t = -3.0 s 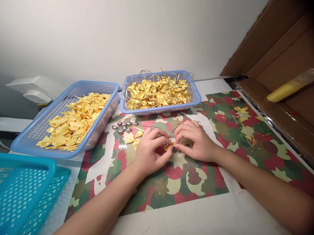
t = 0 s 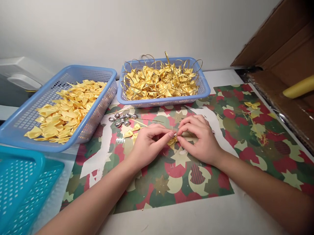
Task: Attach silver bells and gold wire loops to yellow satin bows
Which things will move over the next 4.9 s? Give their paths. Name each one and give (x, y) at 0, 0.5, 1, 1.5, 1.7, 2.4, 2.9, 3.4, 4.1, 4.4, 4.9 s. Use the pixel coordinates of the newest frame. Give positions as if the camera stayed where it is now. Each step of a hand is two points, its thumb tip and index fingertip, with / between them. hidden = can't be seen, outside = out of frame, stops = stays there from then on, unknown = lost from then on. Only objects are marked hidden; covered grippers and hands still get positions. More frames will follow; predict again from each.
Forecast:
left hand: (174, 134)/(177, 138) (172, 134)/(177, 137) (173, 135)/(178, 137) (173, 136)/(177, 140) (175, 137)/(176, 141) (174, 136)/(173, 142) stops
right hand: (179, 136)/(180, 137) (177, 137)/(176, 138) (177, 136)/(177, 141) (178, 133)/(177, 136) (178, 133)/(177, 136) (178, 142)/(177, 146) (181, 138)/(180, 140) (175, 139)/(173, 140) (176, 143)/(176, 146) (178, 144)/(176, 145) (176, 141)/(175, 147)

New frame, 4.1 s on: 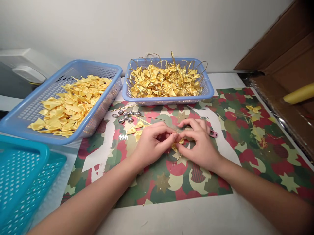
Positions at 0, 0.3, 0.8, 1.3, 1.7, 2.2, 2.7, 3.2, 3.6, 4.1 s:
left hand: (175, 134)/(176, 140) (175, 134)/(176, 139) (175, 132)/(175, 139) (175, 131)/(176, 138) (175, 131)/(175, 138) (177, 132)/(176, 138) (176, 131)/(176, 136) (174, 129)/(174, 134) (175, 129)/(175, 135) (171, 125)/(170, 131)

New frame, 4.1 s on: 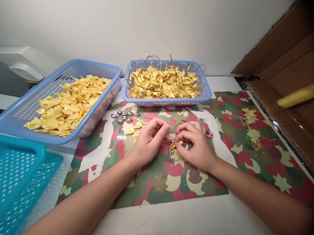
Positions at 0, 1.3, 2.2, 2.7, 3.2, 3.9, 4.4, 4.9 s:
yellow satin bow with gold loop and bell: (176, 145) (179, 144) (177, 139) (178, 137) (178, 137) (178, 142) (180, 146) (178, 143)
left hand: (169, 126)/(168, 132) (172, 136)/(171, 143) (176, 143)/(177, 138) (177, 138)/(173, 138) (177, 137)/(172, 138) (172, 134)/(177, 136) (181, 141)/(178, 144) (180, 141)/(176, 142)
right hand: (178, 143)/(177, 146) (178, 139)/(179, 144) (181, 137)/(181, 139) (181, 138)/(183, 131) (180, 137)/(186, 127) (182, 136)/(189, 127) (181, 138)/(185, 132) (180, 138)/(186, 136)

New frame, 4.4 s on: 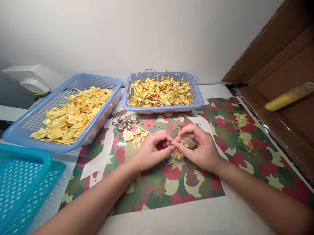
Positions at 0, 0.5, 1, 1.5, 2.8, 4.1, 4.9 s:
left hand: (177, 146)/(175, 149) (177, 145)/(173, 146) (174, 145)/(172, 150) (175, 145)/(172, 151) (172, 151)/(174, 155) (174, 154)/(175, 159) (173, 154)/(175, 158)
right hand: (177, 143)/(180, 137) (176, 143)/(181, 141) (176, 139)/(184, 137) (176, 141)/(184, 138) (182, 140)/(178, 133) (188, 150)/(197, 153) (187, 149)/(194, 155)

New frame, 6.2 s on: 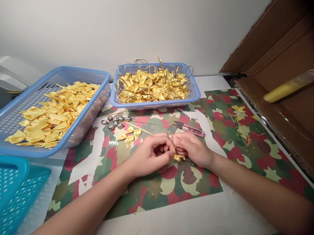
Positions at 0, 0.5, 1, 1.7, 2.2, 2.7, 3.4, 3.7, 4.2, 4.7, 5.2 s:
yellow satin bow with gold loop and bell: (177, 156) (177, 155) (176, 156) (177, 152) (175, 153) (170, 157) (171, 157) (170, 157) (169, 155) (171, 156) (174, 157)
left hand: (171, 154)/(172, 158) (171, 154)/(172, 157) (170, 153)/(171, 157) (175, 150)/(174, 151) (172, 150)/(172, 155) (168, 149)/(169, 156) (168, 150)/(169, 156) (169, 149)/(168, 156) (173, 144)/(168, 153) (173, 145)/(169, 153) (176, 149)/(174, 151)
right hand: (174, 144)/(183, 149) (174, 144)/(182, 150) (175, 143)/(182, 148) (174, 140)/(179, 147) (176, 138)/(186, 146) (175, 140)/(186, 147) (175, 142)/(186, 147) (176, 139)/(186, 145) (182, 129)/(181, 122) (176, 143)/(179, 147) (180, 141)/(172, 147)

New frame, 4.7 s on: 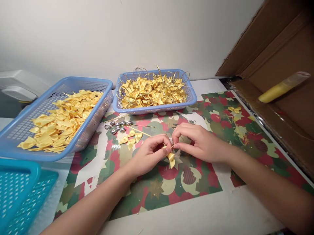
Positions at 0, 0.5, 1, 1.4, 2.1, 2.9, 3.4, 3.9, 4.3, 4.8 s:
yellow satin bow with gold loop and bell: (170, 157) (173, 157) (174, 155) (173, 155) (173, 157) (174, 155) (174, 156) (174, 151) (172, 148) (170, 147)
pink thread snips: (178, 127) (178, 127) (178, 127) (178, 127) (178, 127) (178, 127) (178, 127) (187, 130) (185, 128) (185, 138)
left hand: (172, 147)/(169, 154) (175, 150)/(174, 152) (175, 148)/(172, 154) (174, 148)/(173, 152) (171, 151)/(170, 157) (172, 151)/(172, 155) (172, 151)/(171, 156) (172, 144)/(170, 151) (170, 142)/(167, 148) (169, 139)/(165, 146)
right hand: (174, 145)/(177, 148) (179, 143)/(171, 148) (180, 141)/(179, 150) (178, 142)/(173, 147) (174, 145)/(184, 155) (171, 140)/(179, 150) (173, 136)/(182, 145) (185, 132)/(193, 132) (187, 125)/(187, 130) (184, 134)/(198, 146)

